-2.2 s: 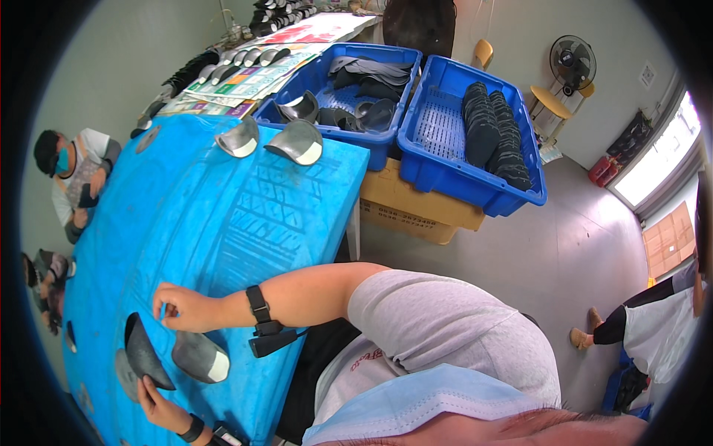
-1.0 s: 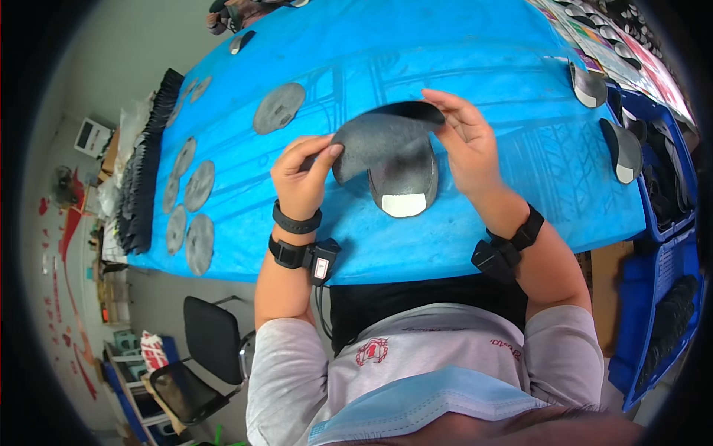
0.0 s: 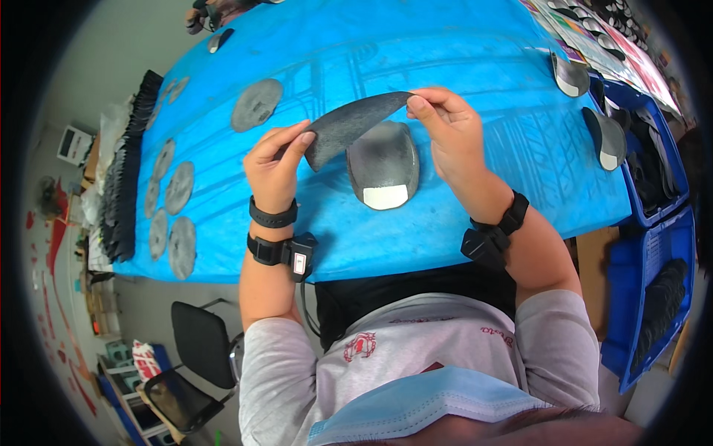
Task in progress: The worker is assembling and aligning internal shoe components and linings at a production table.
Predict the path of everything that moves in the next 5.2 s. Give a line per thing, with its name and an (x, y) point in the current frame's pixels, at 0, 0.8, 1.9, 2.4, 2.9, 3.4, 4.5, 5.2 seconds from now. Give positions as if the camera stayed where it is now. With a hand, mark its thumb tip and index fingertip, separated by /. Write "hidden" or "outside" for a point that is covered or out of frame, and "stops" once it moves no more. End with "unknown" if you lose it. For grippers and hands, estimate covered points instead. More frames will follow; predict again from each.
curved gray and black fabric lining: (353, 122) (354, 121) (361, 158) (379, 151) (375, 138) (516, 91) (509, 175) (448, 226)
gray shoe toe piece with white patch: (383, 166) (383, 166) (383, 166) (383, 166) (383, 166) (390, 165) (425, 207) (416, 209)
left hand: (308, 137)/(305, 122) (312, 135)/(308, 120) (336, 161)/(343, 147) (359, 160)/(365, 148) (337, 164)/(307, 113) (357, 151)/(361, 140) (407, 189)/(413, 172) (388, 195)/(394, 195)

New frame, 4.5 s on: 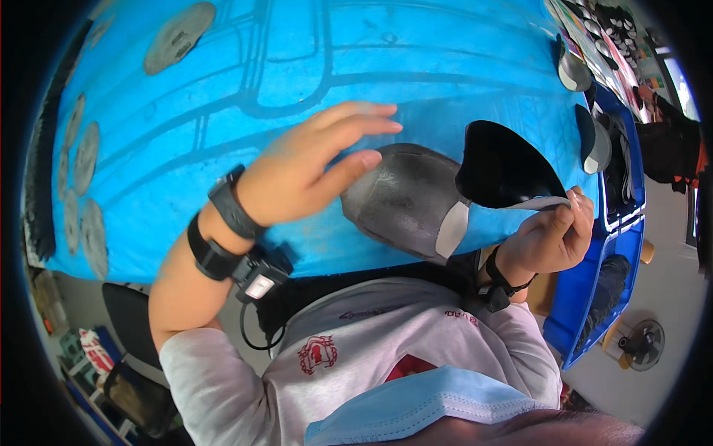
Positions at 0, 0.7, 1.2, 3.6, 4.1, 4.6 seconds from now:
curved gray and black fabric lining: (509, 171) (427, 223) (445, 235) (415, 227) stops
gray shoe toe piece with white patch: (407, 201) (387, 194) (394, 199) (403, 198) stops
left hand: (383, 173)/(394, 148) (349, 171)/(355, 170) (369, 169)/(385, 164) (367, 150)/(383, 152) (365, 152)/(381, 154) unknown
right hand: (564, 205)/(567, 197) (514, 233)/(519, 218) (507, 252)/(523, 238) (472, 248)/(471, 252) stops

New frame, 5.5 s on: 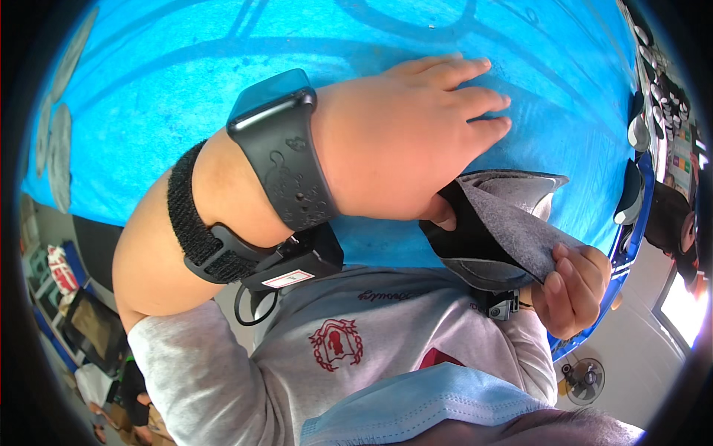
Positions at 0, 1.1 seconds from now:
curved gray and black fabric lining: (496, 227) (499, 212)
left hand: (437, 196)/(500, 121) (452, 236)/(481, 248)
right hand: (540, 268)/(547, 273) (501, 267)/(526, 252)

